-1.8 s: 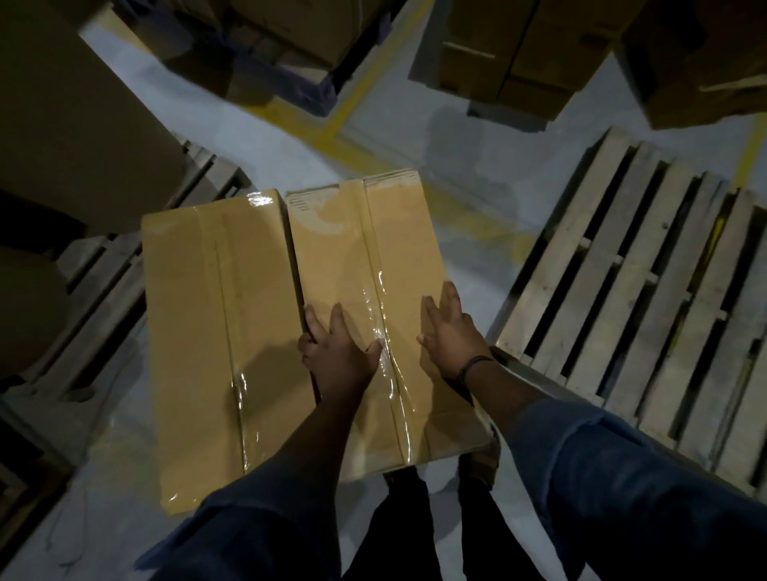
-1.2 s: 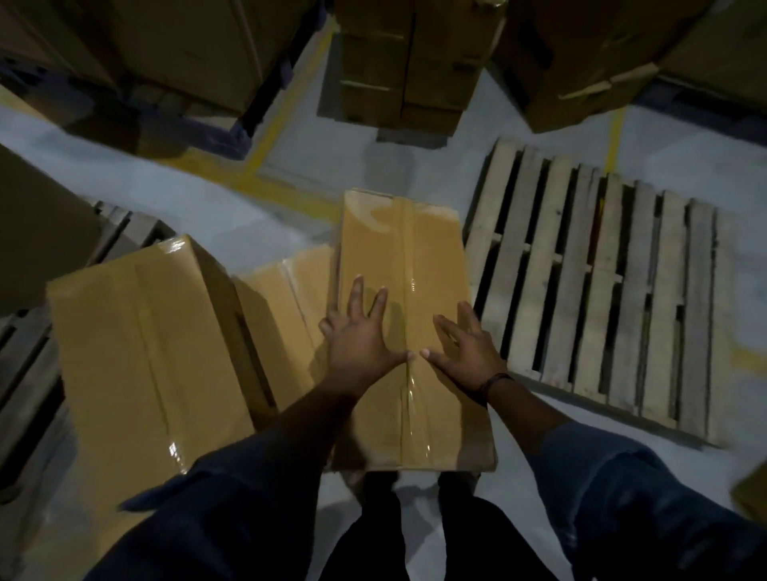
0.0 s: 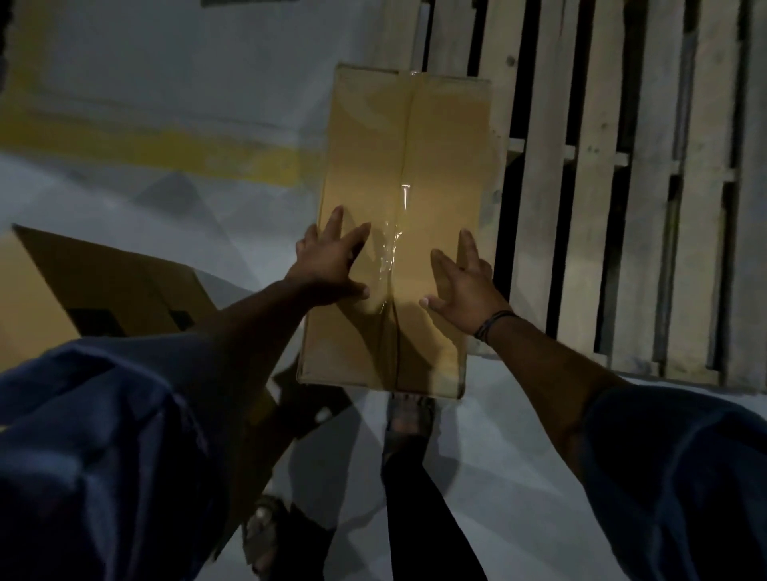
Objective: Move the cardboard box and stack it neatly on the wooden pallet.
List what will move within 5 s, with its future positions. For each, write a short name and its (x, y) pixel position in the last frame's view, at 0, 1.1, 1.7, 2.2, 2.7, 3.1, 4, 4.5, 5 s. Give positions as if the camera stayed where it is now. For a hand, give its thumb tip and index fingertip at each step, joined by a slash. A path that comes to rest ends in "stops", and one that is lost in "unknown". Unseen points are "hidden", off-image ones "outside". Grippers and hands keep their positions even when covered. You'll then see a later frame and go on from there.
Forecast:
taped brown cardboard box: (398, 228) (409, 206) (411, 199) (411, 207) (385, 201) stops
taped brown cardboard box: (84, 311) (84, 311) (84, 311) (84, 311) (84, 311) (84, 311) (70, 415) (291, 319) (600, 316)
left hand: (369, 291)/(367, 219) (314, 351)/(346, 327) (310, 341)/(339, 326) (315, 371)/(339, 317) (93, 505)/(47, 432) outside outside unknown
right hand: (423, 299)/(436, 249) (441, 371)/(434, 350) (442, 355)/(437, 342) (426, 383)/(433, 352) (197, 445)/(205, 401) outside outside unknown

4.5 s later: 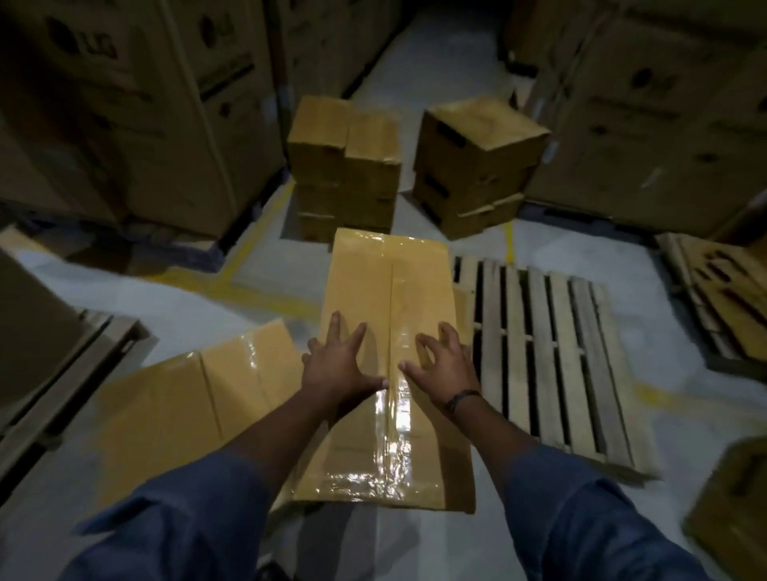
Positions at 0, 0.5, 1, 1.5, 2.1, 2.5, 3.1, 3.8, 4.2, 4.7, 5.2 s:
taped brown cardboard box: (389, 365) (534, 373) (538, 358) (515, 360) (493, 361) (494, 361) (497, 355) (496, 358) (496, 354) (498, 354) (499, 361)
left hand: (394, 385)/(365, 321) (558, 386)/(535, 321) (553, 356)/(535, 315) (525, 362)/(513, 329) (491, 366)/(489, 342) (489, 376)/(485, 353) (463, 410)/(476, 384) (470, 402)/(479, 384) (470, 398)/(478, 383) (468, 408)/(479, 389) (536, 403)/(534, 382)
right hand: (399, 364)/(417, 338) (567, 364)/(583, 345) (563, 344)/(574, 334) (540, 352)/(546, 341) (514, 359)/(520, 348) (511, 375)/(516, 358) (510, 419)/(509, 395) (513, 419)/(510, 404) (512, 414)/(509, 400) (512, 417)/(509, 407) (550, 389)/(543, 374)

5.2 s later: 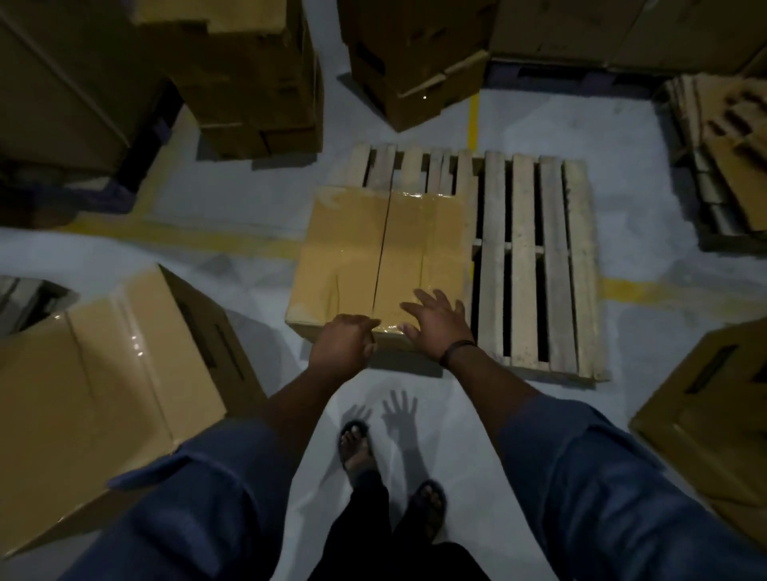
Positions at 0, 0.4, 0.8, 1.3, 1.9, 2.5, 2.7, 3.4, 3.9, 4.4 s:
taped brown cardboard box: (144, 365) (144, 365) (144, 365) (144, 365) (144, 365) (144, 365) (172, 366) (177, 364) (178, 362) (182, 359)
left hand: (375, 345)/(379, 318) (277, 388)/(268, 364) (155, 452)/(154, 429) outside (13, 428)/(15, 420) (119, 382)/(97, 365) (133, 381)/(108, 365) (148, 372)/(108, 354) (150, 370)/(111, 350) (114, 368)/(94, 341)
right hand: (403, 323)/(403, 304) (329, 357)/(334, 332) (216, 413)/(225, 380) (66, 446)/(91, 413) (87, 386)/(100, 363) (156, 354)/(154, 334) (167, 357)/(162, 337) (180, 355)/(168, 337) (165, 364)/(165, 341) (119, 366)/(154, 326)

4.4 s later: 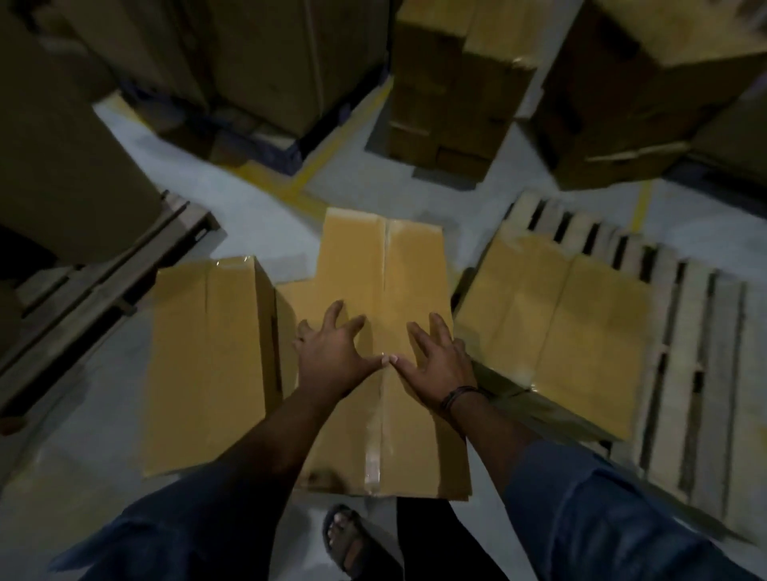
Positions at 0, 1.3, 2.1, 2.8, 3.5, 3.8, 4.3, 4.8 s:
taped brown cardboard box: (383, 353) outside outside (723, 401) (695, 392) (705, 394) (710, 407) (714, 411)
left hand: (397, 358)/(363, 317) outside outside (734, 422)/(713, 396) (667, 433)/(677, 398) (648, 464)/(669, 420) (642, 446)/(661, 431) (656, 447)/(665, 433)
right hand: (391, 355)/(412, 323) outside outside (748, 426)/(757, 406) (710, 430)/(718, 411) (704, 476)/(712, 452) (707, 492)/(708, 473) (708, 489)/(707, 470)

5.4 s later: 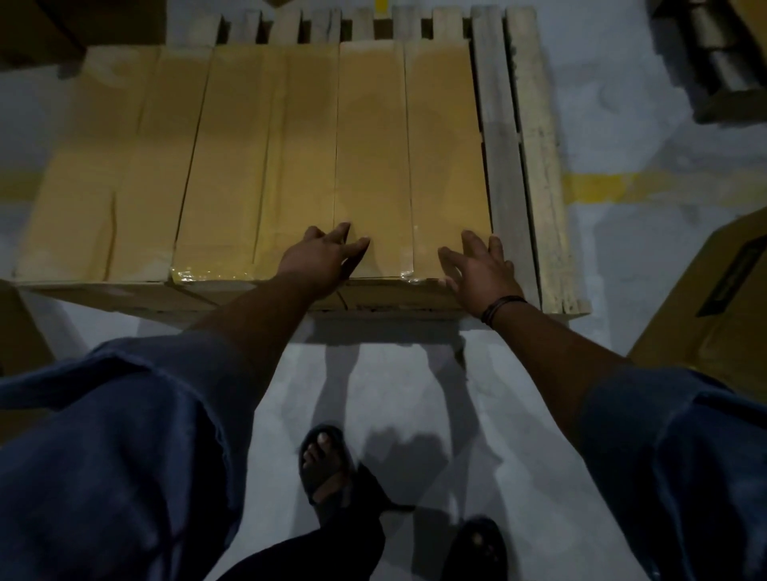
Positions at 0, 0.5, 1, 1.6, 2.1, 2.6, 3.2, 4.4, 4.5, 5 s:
taped brown cardboard box: (410, 165) (407, 144) (409, 141) (412, 142) (415, 128) (410, 144) (501, 58) stops
left hand: (356, 258)/(369, 231) (351, 293)/(355, 240) (391, 200)/(377, 153) (451, 149)/(417, 121) (445, 160)/(415, 126) (450, 150)/(410, 130) (545, 60)/(470, 12) unknown
right hand: (446, 279)/(441, 255) (442, 272)/(448, 267) (489, 165)/(491, 188) (510, 170)/(498, 194) unknown

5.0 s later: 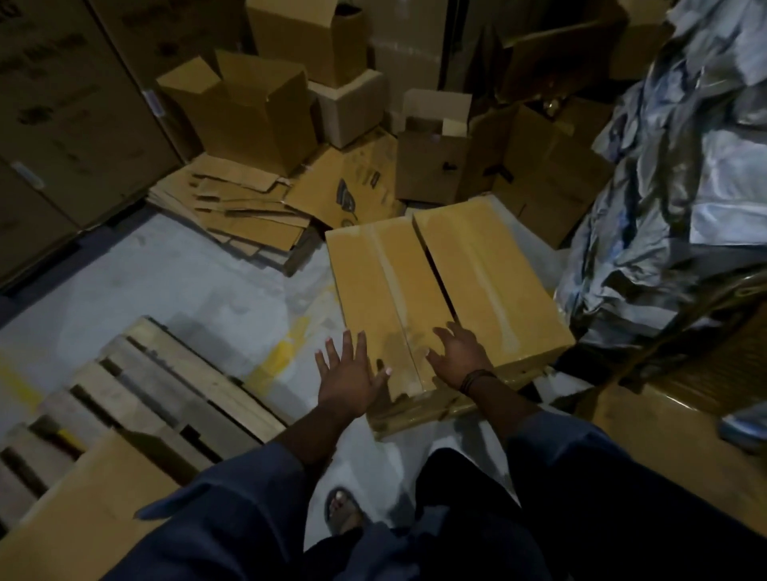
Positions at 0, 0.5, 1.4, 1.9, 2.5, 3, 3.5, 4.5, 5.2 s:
taped brown cardboard box: (389, 305) (392, 315) (378, 331) (290, 391) (250, 429) (240, 438) (234, 435) (223, 430) (221, 428)
left hand: (390, 366)/(359, 331) (393, 337)/(368, 302) (376, 336)/(342, 309) (273, 426)/(223, 400) (218, 473)/(171, 457) (226, 473)/(185, 465) (239, 491)/(200, 474) (253, 540)/(237, 511) (247, 537)/(234, 510)
right hand: (428, 351)/(438, 330) (431, 314)/(438, 296) (394, 321)/(398, 296) (288, 394)/(288, 361) (230, 438)/(229, 410) (240, 441)/(235, 421) (248, 447)/(237, 425) (298, 467)/(281, 466) (292, 468)/(278, 465)

